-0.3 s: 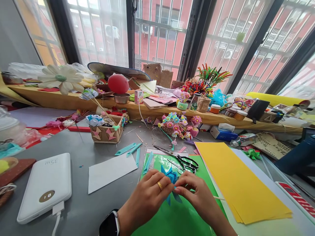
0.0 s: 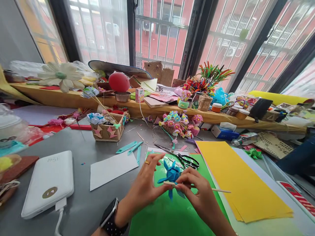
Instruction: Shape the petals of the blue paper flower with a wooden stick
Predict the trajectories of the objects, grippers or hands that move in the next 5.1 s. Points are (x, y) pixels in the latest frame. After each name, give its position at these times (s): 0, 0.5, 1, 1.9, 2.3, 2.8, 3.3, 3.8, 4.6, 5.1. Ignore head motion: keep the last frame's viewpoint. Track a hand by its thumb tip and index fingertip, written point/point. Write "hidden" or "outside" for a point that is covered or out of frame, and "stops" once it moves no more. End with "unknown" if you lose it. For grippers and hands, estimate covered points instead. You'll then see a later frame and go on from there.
blue paper flower: (172, 174) (172, 173) (171, 172) (173, 173) (172, 174) (172, 174) (171, 175) (170, 176) (172, 181) (168, 172)
wooden stick: (197, 187) (193, 186) (188, 185) (191, 184) (192, 185) (192, 185) (194, 187) (196, 209) (197, 198) (201, 200)
left hand: (171, 183)/(167, 156) (172, 185)/(166, 153) (175, 182)/(172, 164) (175, 189)/(175, 167) (176, 190)/(175, 168) (175, 190)/(175, 168) (175, 192)/(174, 169) (174, 190)/(173, 168) (173, 194)/(175, 174) (171, 186)/(170, 163)
right hand: (176, 183)/(176, 187) (177, 184)/(177, 187) (179, 182)/(177, 184) (181, 183)/(179, 187) (182, 184)/(178, 187) (179, 185)/(178, 188) (179, 187)/(177, 190) (178, 193)/(179, 187) (177, 191)/(176, 191) (187, 182)/(186, 179)

